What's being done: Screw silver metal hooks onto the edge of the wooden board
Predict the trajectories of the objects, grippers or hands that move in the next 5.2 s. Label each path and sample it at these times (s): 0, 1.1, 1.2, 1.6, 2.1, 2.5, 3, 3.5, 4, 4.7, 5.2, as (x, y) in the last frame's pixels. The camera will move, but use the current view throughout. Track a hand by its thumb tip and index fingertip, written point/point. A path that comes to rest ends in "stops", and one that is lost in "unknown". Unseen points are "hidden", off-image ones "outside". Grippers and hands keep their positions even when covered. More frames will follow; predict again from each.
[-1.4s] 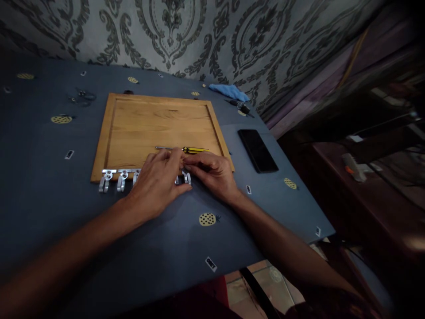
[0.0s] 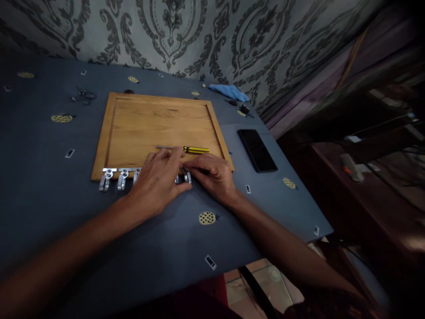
right hand: (186, 167)/(182, 168) (188, 172)/(184, 170) (186, 172)/(182, 169) (184, 171)/(180, 172) (186, 167)/(183, 169) (185, 167)/(183, 170) (186, 168)/(183, 168) (188, 169)/(186, 167) (192, 175)/(184, 173) (191, 178)/(185, 177) (192, 177)/(185, 177)

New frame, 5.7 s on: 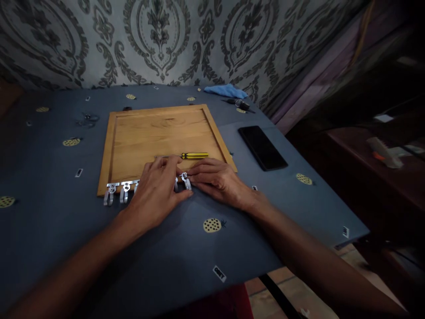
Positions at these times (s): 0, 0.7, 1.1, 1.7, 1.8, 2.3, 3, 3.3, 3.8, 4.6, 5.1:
yellow and black screwdriver: (186, 156) (186, 157) (185, 156) (185, 155) (187, 154) (230, 133) (201, 154) (202, 154) (198, 155) (184, 141) (190, 145)
left hand: (186, 190)/(185, 165) (185, 190)/(184, 168) (185, 190)/(183, 170) stops
right hand: (190, 185)/(183, 185) (200, 160)/(191, 154) (199, 160)/(191, 155) (200, 160)/(192, 152) (199, 160)/(194, 154) (249, 113)/(248, 119) (212, 142)/(211, 141) (211, 142)/(211, 142) (199, 147)/(205, 143) (167, 140)/(184, 133) (177, 143)/(195, 141)

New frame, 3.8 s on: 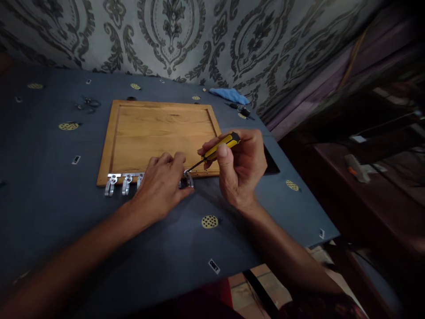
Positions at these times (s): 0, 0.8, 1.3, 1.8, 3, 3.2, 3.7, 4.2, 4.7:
yellow and black screwdriver: (213, 153) (199, 138) (206, 142) (207, 142) (203, 142) (205, 144) (204, 142) (212, 139) (205, 142)
right hand: (217, 145)/(221, 142) (186, 135)/(199, 130) (196, 139)/(209, 139) (195, 140)/(212, 142) (199, 139)/(199, 136) (195, 140)/(209, 141) (191, 145)/(205, 144) (199, 138)/(213, 142) (192, 144)/(208, 147)

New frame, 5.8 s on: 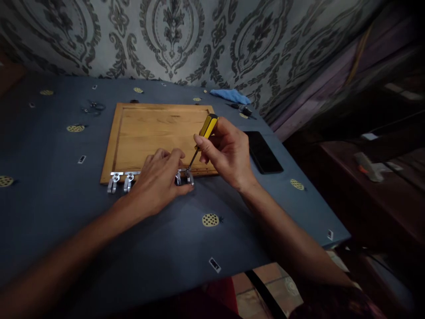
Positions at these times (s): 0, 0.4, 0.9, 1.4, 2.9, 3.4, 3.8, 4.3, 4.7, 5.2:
yellow and black screwdriver: (203, 136) (204, 136) (204, 136) (209, 134) (209, 139) (210, 142) (214, 140) (211, 142) stops
right hand: (189, 138)/(202, 142) (188, 139)/(202, 141) (188, 141)/(205, 144) (196, 132)/(212, 141) (197, 140)/(208, 139) (196, 146)/(209, 146) (200, 137)/(214, 142) (197, 140)/(210, 146) stops

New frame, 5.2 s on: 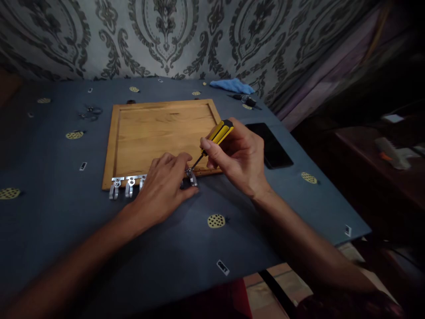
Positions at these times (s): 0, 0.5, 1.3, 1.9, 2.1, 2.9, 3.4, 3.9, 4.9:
right hand: (195, 145)/(211, 148) (195, 147)/(211, 150) (207, 134)/(219, 145) (195, 147)/(200, 136) (196, 146)/(203, 143) (204, 140)/(209, 139) (203, 142)/(200, 132) (196, 150)/(203, 141) (201, 147)/(214, 149)

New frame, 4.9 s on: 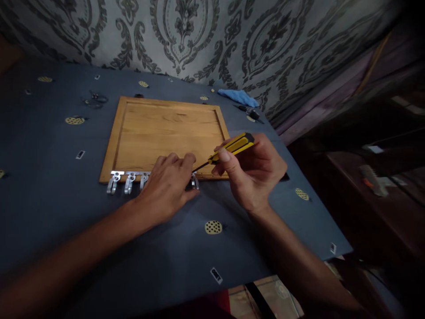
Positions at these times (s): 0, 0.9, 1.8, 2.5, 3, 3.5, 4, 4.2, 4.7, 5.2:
yellow and black screwdriver: (222, 153) (220, 153) (226, 154) (218, 153) (235, 152) (222, 154) (219, 153) (219, 153) (228, 153) (221, 155)
right hand: (218, 150)/(228, 154) (212, 152)/(210, 147) (214, 152)/(225, 158) (212, 153)/(209, 147) (225, 147)/(236, 155) (209, 155)/(224, 160) (210, 154)/(213, 147) (211, 155)/(213, 148) (220, 148)/(235, 155) (205, 157)/(223, 155)

